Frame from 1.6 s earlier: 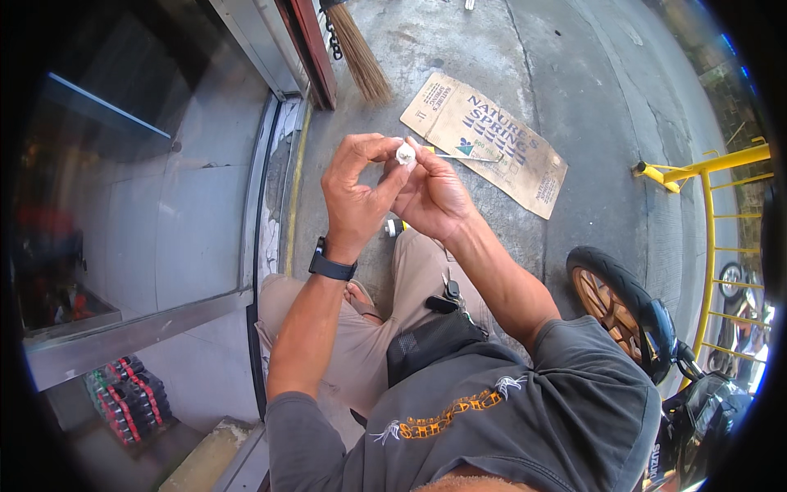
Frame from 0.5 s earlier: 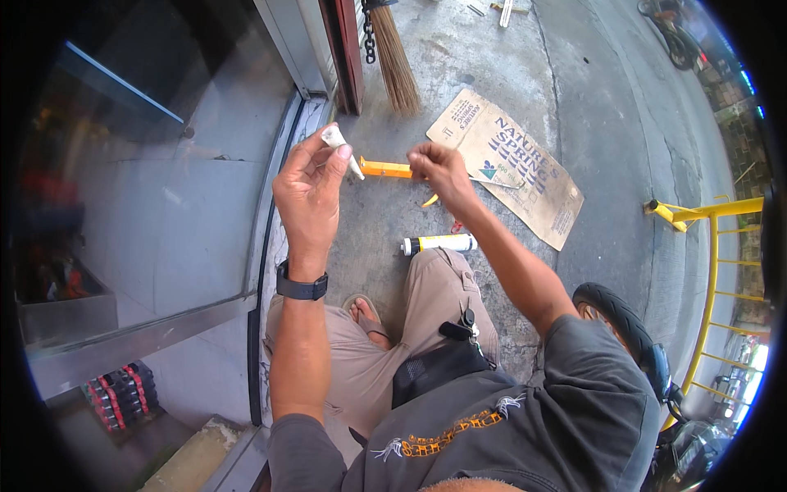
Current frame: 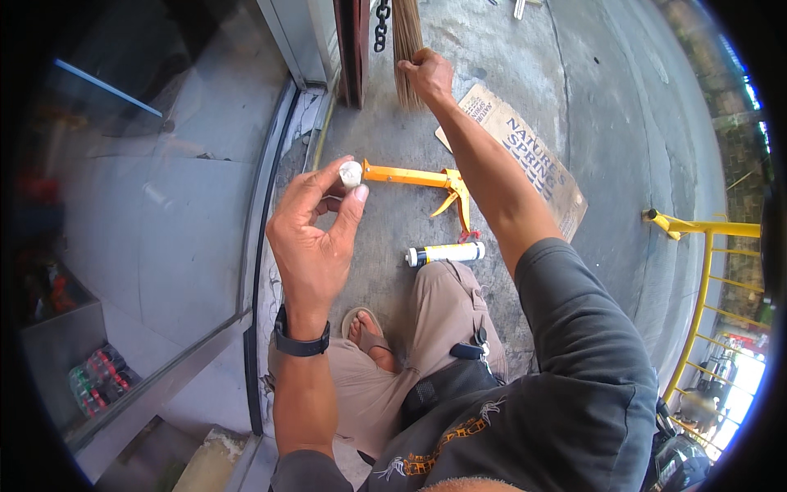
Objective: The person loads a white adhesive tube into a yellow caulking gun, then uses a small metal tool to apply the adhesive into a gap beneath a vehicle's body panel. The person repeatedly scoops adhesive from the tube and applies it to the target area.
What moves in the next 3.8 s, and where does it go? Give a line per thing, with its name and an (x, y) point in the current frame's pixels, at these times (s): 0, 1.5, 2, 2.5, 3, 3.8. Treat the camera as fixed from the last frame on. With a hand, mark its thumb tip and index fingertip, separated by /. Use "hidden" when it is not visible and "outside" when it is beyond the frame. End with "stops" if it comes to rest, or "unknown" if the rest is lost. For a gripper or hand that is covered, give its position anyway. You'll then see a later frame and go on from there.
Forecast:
white plastic caulk nozzle: (350, 175) (364, 174) (377, 187) (395, 202) (418, 217) (417, 215)
thin broom-bristle stick: hidden hidden hidden (434, 194) (435, 216) (461, 213)
left hand: (360, 190)/(348, 159) (374, 187)/(366, 157) (374, 196)/(372, 168) (391, 213)/(390, 186) (399, 228)/(411, 203) (399, 222)/(407, 201)
right hand: (406, 64)/(414, 62) (401, 20)/(392, 14) (480, 179)/(459, 154) (496, 209)/(479, 187) (480, 219)/(459, 206) (503, 204)/(493, 191)

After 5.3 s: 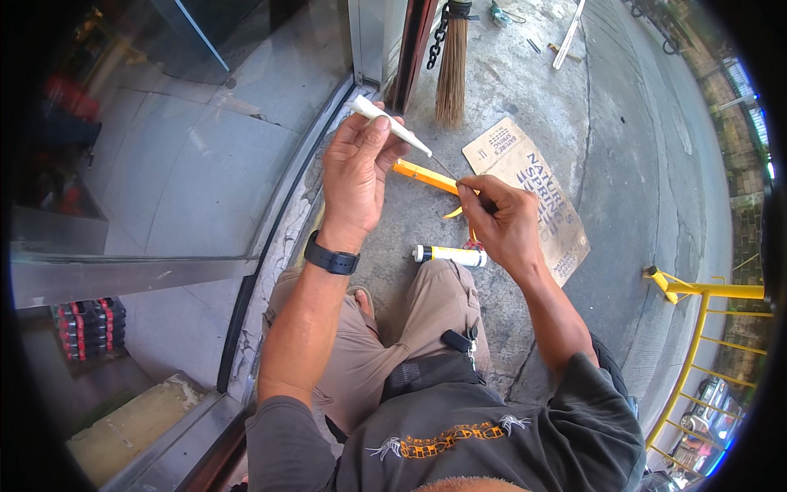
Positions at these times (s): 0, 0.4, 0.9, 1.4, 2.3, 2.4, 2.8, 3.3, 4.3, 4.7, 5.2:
white plastic caulk nozzle: (389, 124) (398, 123) (391, 126) (434, 142) (414, 130) (424, 134) (435, 141) (420, 138) (449, 161) (439, 165) (427, 161)
thin broom-bristle stick: (445, 169) (453, 167) (463, 183) (465, 167) (483, 177) (483, 178) (489, 179) (511, 178) (471, 160) (469, 175) (473, 175)
left hand: (380, 121)/(382, 106) (389, 124)/(393, 104) (391, 127)/(390, 104) (444, 162)/(441, 132) (420, 144)/(422, 115) (425, 146)/(429, 118) (439, 153)/(443, 127) (424, 145)/(420, 117) (434, 164)/(445, 145) (433, 167)/(433, 151) (435, 159)/(420, 147)
right hand: (465, 196)/(462, 186) (468, 184)/(467, 179) (483, 199)/(482, 193) (473, 181)/(467, 181) (495, 192)/(489, 195) (491, 184)/(485, 187) (501, 186)/(496, 189) (532, 200)/(527, 199) (517, 183)/(509, 170) (514, 183)/(501, 177) (524, 185)/(513, 177)

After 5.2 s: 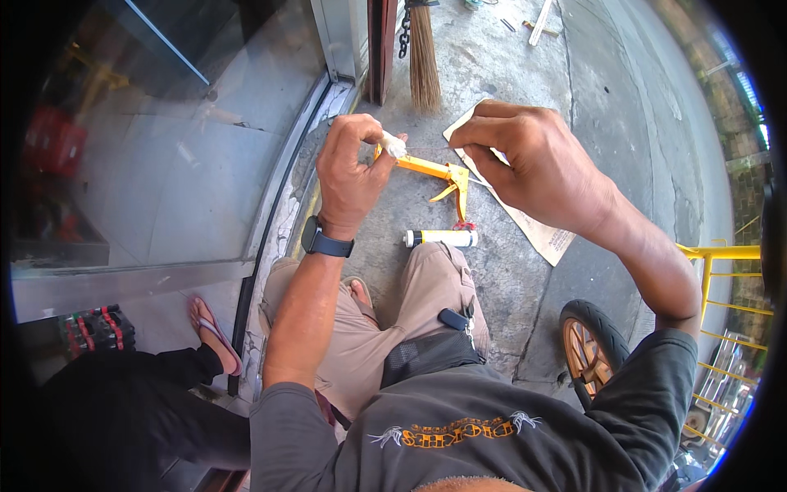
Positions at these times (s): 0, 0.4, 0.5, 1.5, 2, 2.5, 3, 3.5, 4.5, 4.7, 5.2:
white plastic caulk nozzle: (392, 144) (404, 145) (404, 146) (399, 139) (395, 117) (429, 127) (371, 237) (677, 144) hidden hidden hidden
thin broom-bristle stick: (430, 149) (439, 153) (441, 156) (458, 142) (515, 120) (502, 104) (548, 176) (731, 372) outside outside outside
left hand: (400, 141)/(383, 131) (400, 143)/(387, 134) (398, 144)/(387, 136) (400, 144)/(388, 130) (401, 134)/(397, 113) (430, 141)/(424, 124) (372, 234)/(369, 224) (705, 145)/(657, 110) unknown
right hand: (482, 152)/(471, 146) (488, 160)/(473, 155) (490, 164)/(473, 160) (512, 158)/(505, 147) (542, 154)/(541, 148) (516, 140)/(505, 142) (564, 228)/(542, 221) (703, 428)/(696, 410) outside outside outside

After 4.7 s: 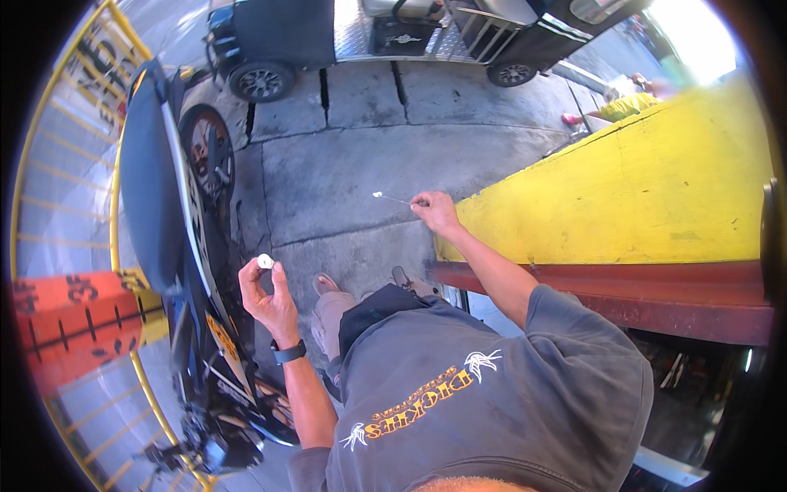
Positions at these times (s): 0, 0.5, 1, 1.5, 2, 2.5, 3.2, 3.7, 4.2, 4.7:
white plastic caulk nozzle: (266, 262) (245, 113) (280, 82) (295, 74) (275, 90) hidden hidden (288, 84) (289, 81) (294, 81)
thin broom-bristle stick: (396, 200) (409, 148) (364, 97) (356, 100) (322, 111) (322, 118) (326, 117) (317, 96) (300, 69) (298, 73)
left hand: (272, 268)/(261, 264) (250, 117)/(246, 114) (278, 82)/(273, 82) (296, 74)/(294, 73) (274, 91)/(272, 90) (270, 83)/(268, 81) (281, 88)/(279, 87) (289, 87)/(285, 83) (290, 84)/(287, 80) (293, 85)/(291, 80)
right hand: (411, 207)/(412, 202) (416, 165)/(419, 164) (372, 104)/(372, 104) (363, 101)/(364, 102) (326, 112)/(328, 113) (325, 113)/(327, 116) (332, 113)/(333, 112) (325, 94)/(325, 93) (313, 64)/(309, 62) (305, 71)/(301, 70)

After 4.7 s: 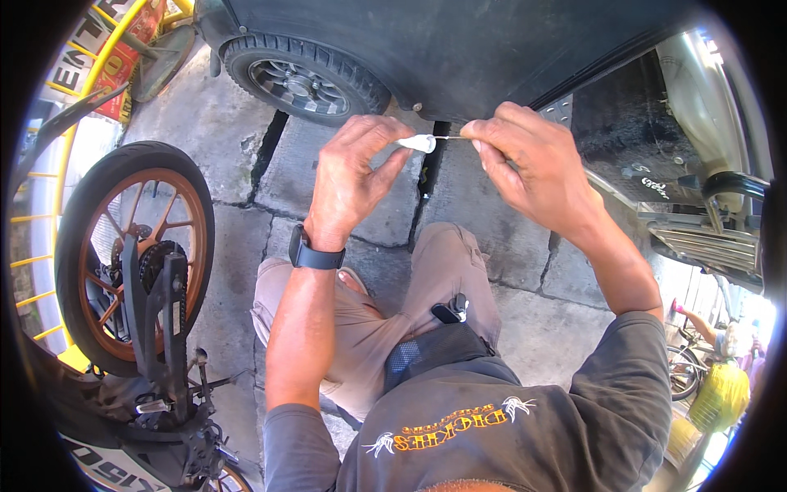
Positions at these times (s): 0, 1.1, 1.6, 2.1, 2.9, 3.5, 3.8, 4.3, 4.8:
white plastic caulk nozzle: (418, 143) (365, 110) (352, 108) (352, 108) (355, 107) (359, 107) (369, 108) (360, 105) (355, 103)
thin broom-bristle stick: (450, 137) (462, 124) (434, 131) (434, 127) (439, 127) stops
left hand: (406, 153)/(409, 134) (357, 107)/(360, 101) (333, 106)/(342, 102) (334, 108)/(344, 104) (339, 105)/(347, 103) (344, 106)/(352, 100) (355, 107)/(363, 103) (349, 104)/(347, 103) (342, 103)/(344, 102)
right hand: (484, 147)/(474, 133) (518, 142)/(512, 132) (489, 149)/(487, 139) (488, 148)/(486, 139) (492, 148)/(490, 138) (482, 150)/(480, 143) (461, 145)/(459, 140) (483, 141)/(481, 135) (475, 135)/(472, 132)

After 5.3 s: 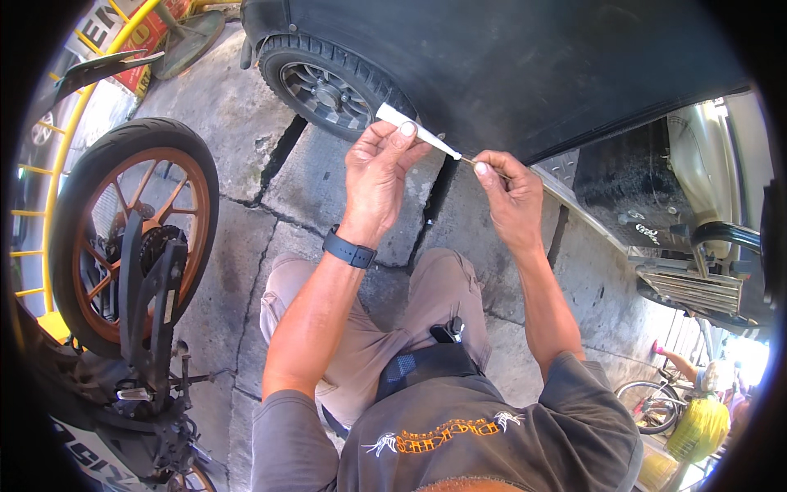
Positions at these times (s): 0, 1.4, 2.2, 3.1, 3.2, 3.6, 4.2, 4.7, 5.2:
white plastic caulk nozzle: (414, 129) (471, 177) (472, 173) (434, 135) (434, 134) (411, 125) (434, 135) (470, 167) (462, 162)
thin broom-bristle stick: (470, 161) (500, 176) (502, 173) (494, 168) (483, 164) (475, 154) (491, 168) (509, 171) (533, 169)
left hand: (405, 127)/(400, 126) (481, 189)/(468, 170) (479, 183)/(470, 168) (426, 137)/(423, 133) (425, 136)/(422, 133) (410, 128)/(402, 130) (445, 147)/(432, 135) (476, 175)/(466, 160) (458, 169)/(457, 154)
right hand: (481, 169)/(478, 166) (505, 176)/(502, 172) (505, 175)/(502, 170) (508, 175)/(504, 174) (497, 172)/(494, 172) (498, 173)/(497, 169) (504, 179)/(500, 177) (528, 187)/(525, 184) (582, 191)/(586, 182)

